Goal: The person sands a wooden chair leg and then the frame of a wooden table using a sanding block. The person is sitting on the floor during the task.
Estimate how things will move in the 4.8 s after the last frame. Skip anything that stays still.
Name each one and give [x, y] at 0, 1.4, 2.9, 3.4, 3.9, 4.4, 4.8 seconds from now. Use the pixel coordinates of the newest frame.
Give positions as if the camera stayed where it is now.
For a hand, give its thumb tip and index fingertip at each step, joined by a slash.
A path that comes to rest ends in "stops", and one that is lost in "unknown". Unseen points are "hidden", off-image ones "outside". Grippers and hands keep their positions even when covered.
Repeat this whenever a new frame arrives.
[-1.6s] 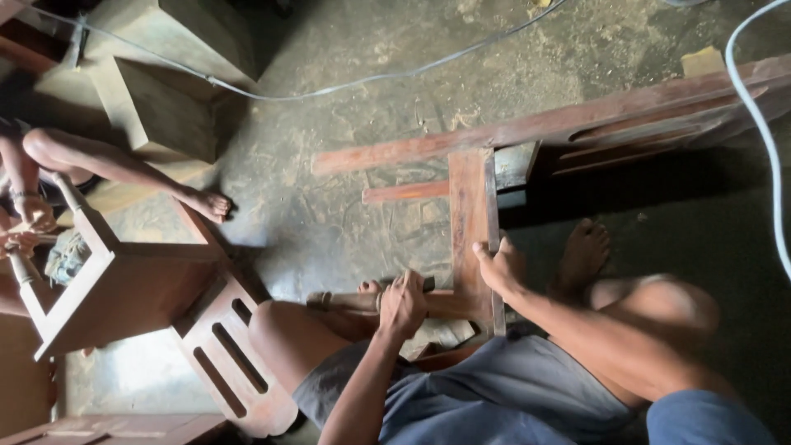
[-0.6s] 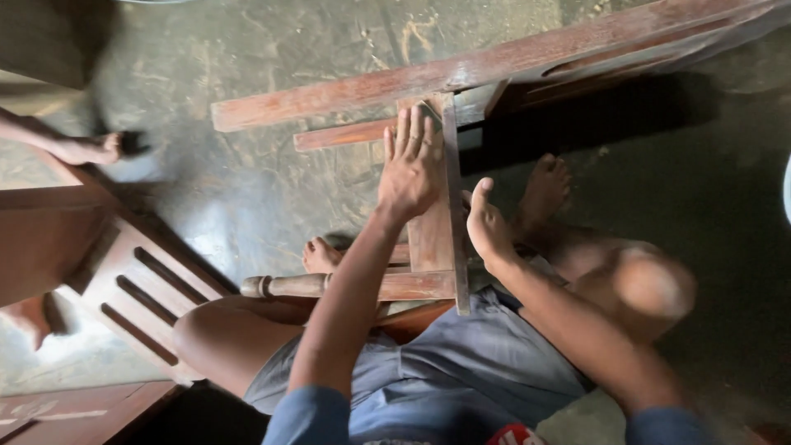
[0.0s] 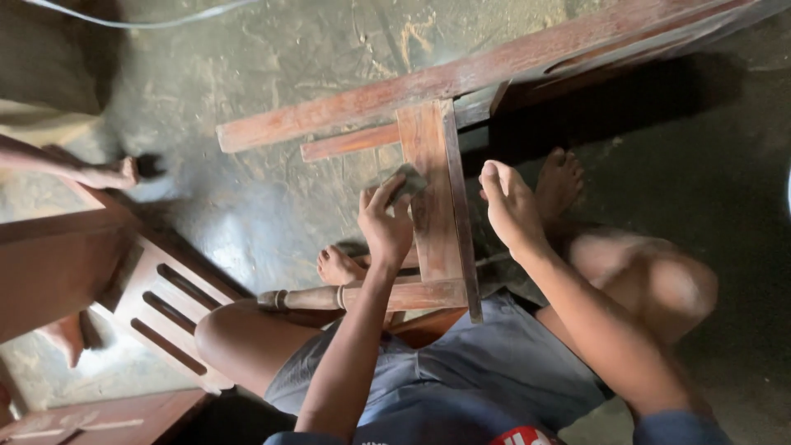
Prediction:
small gray sanding pad: [402, 184] [500, 232] [440, 176] [426, 146] [440, 279] [422, 213] [422, 173]
left hand: [410, 198]/[403, 176] [409, 242]/[405, 248] [407, 242]/[403, 256] [425, 260]/[413, 261] [425, 255]/[411, 265] [423, 258]/[410, 261] [421, 262]/[410, 266]
right hand: [487, 163]/[488, 160] [515, 228]/[526, 233] [413, 195]/[445, 151] [397, 184]/[431, 137] [416, 315]/[452, 262] [404, 243]/[433, 188] [401, 208]/[434, 154]

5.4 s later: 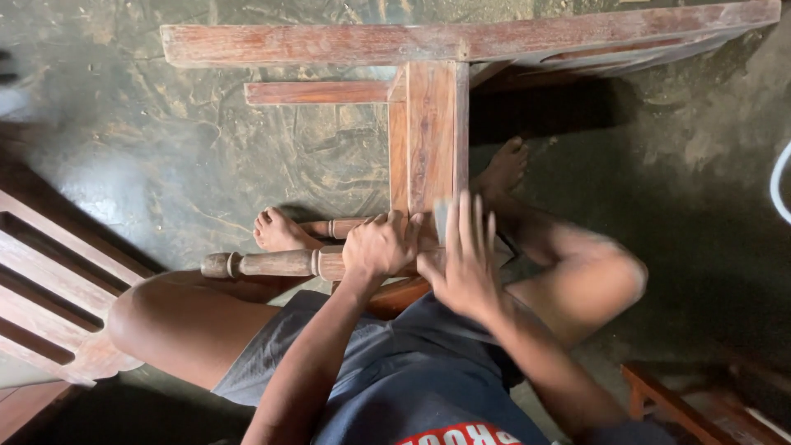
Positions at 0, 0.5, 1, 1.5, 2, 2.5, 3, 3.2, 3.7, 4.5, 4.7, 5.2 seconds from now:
wooden chair with turned legs: [430, 130] [433, 131] [428, 179] [428, 133] [431, 126] [423, 160] [428, 163] [420, 169] [430, 159] [434, 118] [442, 139] [430, 121]
small gray sanding pad: [446, 220] [448, 250] [449, 85] [446, 143] [453, 38] [398, 29] [413, 22] [382, 18] [401, 39] hidden hidden hidden
left hand: [418, 227]/[399, 226] [418, 226]/[400, 226] [420, 219]/[395, 234] [416, 233]/[398, 227] [418, 224]/[398, 226] [419, 223]/[398, 225] [421, 222]/[398, 230] [421, 221]/[396, 231] [423, 221]/[396, 227] [416, 232]/[396, 231] [413, 252]/[397, 228] [415, 221]/[398, 227]
right hand: [414, 258]/[451, 201] [414, 287]/[451, 230] [405, 122]/[457, 68] [409, 179]/[454, 124] [412, 181]/[448, 138] [358, 88]/[398, 30] [367, 81]/[403, 22] [343, 80]/[376, 24] [381, 89]/[394, 40] [311, 59]/[302, 24] [290, 56]/[286, 17] [299, 56]/[290, 15]

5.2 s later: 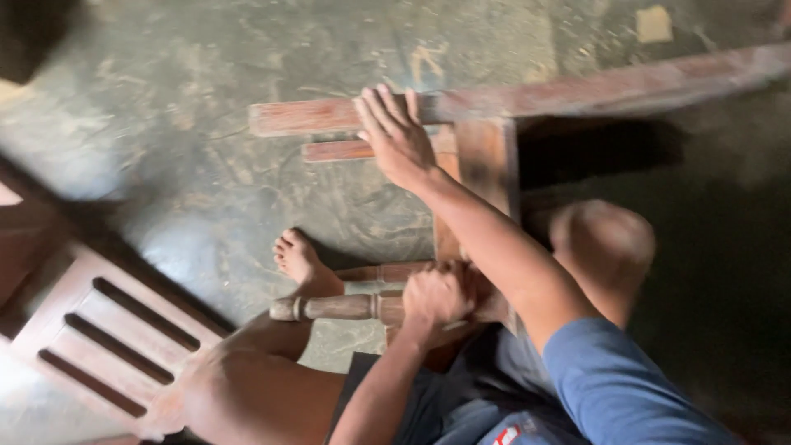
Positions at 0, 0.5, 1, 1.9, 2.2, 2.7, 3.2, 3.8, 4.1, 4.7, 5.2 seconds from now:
wooden chair with turned legs: [482, 179] [477, 209] [466, 207] [464, 164] [462, 207] [470, 162] [484, 174] [486, 175] [478, 210] [467, 201] [476, 176]
left hand: [474, 273]/[456, 278] [464, 326]/[441, 292] [460, 322]/[422, 314] [457, 323]/[425, 310] [455, 324]/[419, 317] [457, 320]/[420, 314] [466, 318]/[428, 303] [467, 316]/[432, 304] [469, 316]/[451, 298] [461, 319]/[424, 310] [457, 321]/[426, 309]
right hand: [363, 132]/[358, 101] [406, 140]/[395, 108] [388, 138]/[371, 115] [277, 133]/[259, 108] [383, 129]/[363, 114] [292, 135]/[272, 112] [298, 139]/[285, 113] [297, 130]/[277, 113] [449, 124]/[441, 94] [391, 128]/[360, 111] [257, 131]/[246, 104]

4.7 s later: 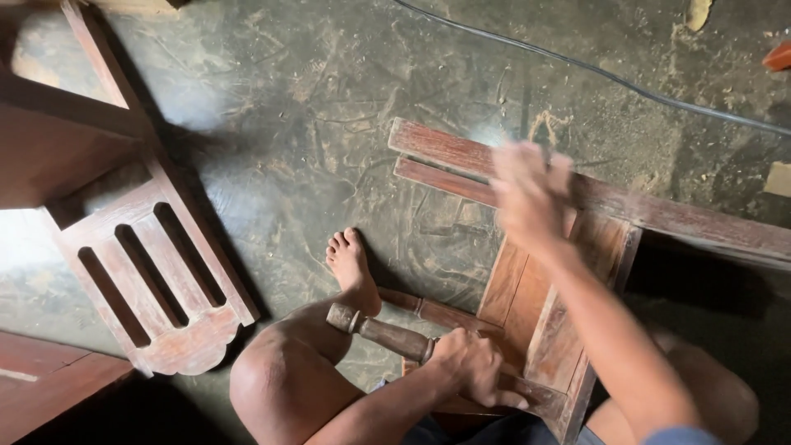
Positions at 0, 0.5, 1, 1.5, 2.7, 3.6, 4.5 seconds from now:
wooden chair with turned legs: [569, 284] [592, 265] [591, 262] [591, 260] [588, 267] [594, 264] [587, 259]
left hand: [529, 407]/[479, 373] [528, 409]/[483, 373] [527, 408]/[483, 373] [507, 402]/[487, 377] [504, 404]/[487, 376] [520, 410]/[483, 376] [521, 407]/[485, 377]
right hand: [522, 186]/[498, 158] [384, 139]/[384, 109] [395, 153]/[393, 121] [394, 152]/[395, 120] [389, 146]/[387, 112] [386, 136]/[388, 106] [391, 137]/[388, 112]

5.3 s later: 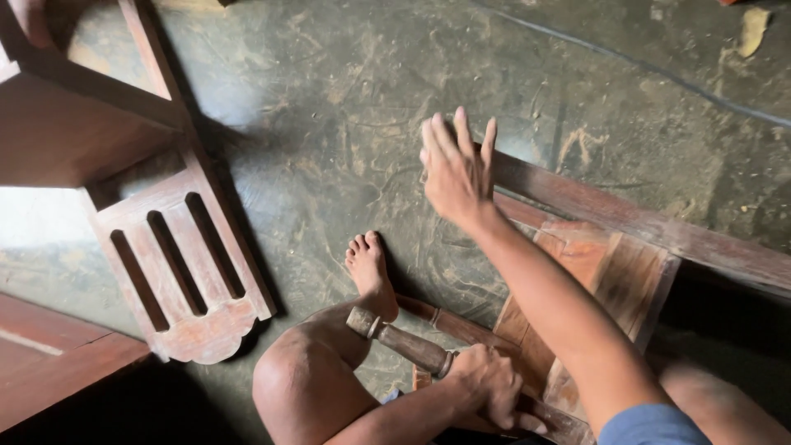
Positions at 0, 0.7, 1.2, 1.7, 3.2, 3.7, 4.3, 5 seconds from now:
wooden chair with turned legs: [624, 290] [635, 296] [630, 325] [646, 330] [655, 339] [655, 339] [655, 339] [637, 311]
small gray sanding pad: hidden hidden hidden hidden [639, 239] [573, 266] [547, 240] [491, 181]
left hand: [545, 435]/[500, 398] [554, 428]/[506, 384] [560, 429]/[499, 380] [564, 431]/[515, 389] [529, 320]/[517, 323] [580, 280]/[542, 255] [537, 234]/[541, 236] [509, 172]/[506, 189]
right hand: [426, 149]/[428, 123] [545, 207]/[550, 175] [597, 225]/[632, 199] [608, 213]/[683, 209] [649, 246]/[653, 241] [598, 269]/[594, 260] [643, 272]/[704, 263] [629, 263]/[664, 274]

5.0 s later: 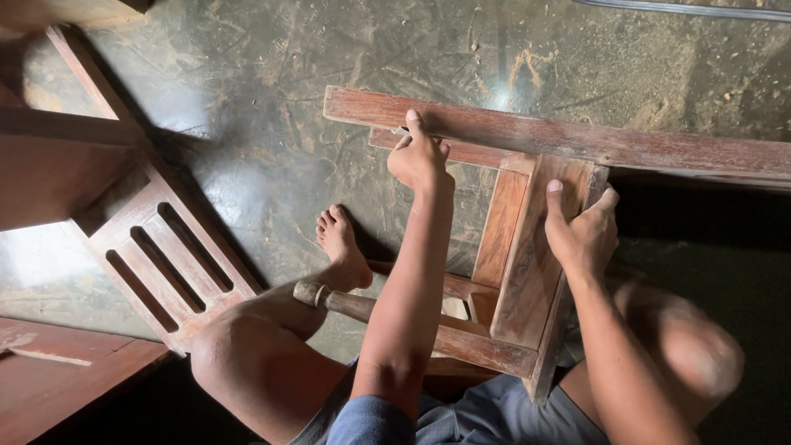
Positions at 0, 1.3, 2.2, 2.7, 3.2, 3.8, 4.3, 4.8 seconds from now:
small gray sanding pad: [403, 132] [344, 119] hidden hidden hidden hidden hidden hidden
left hand: [415, 118]/[424, 136] [359, 110]/[368, 120] [387, 118]/[394, 121] [405, 123]/[411, 127] [490, 138]/[498, 152] [452, 125]/[476, 144] [409, 124]/[422, 132] [441, 123]/[451, 131]
right hand: [556, 186]/[601, 190] [558, 182]/[599, 190] [564, 178]/[603, 188] [564, 179]/[607, 187] [575, 179]/[604, 183] [574, 178]/[605, 182] [570, 177]/[605, 182] [565, 175]/[604, 181]

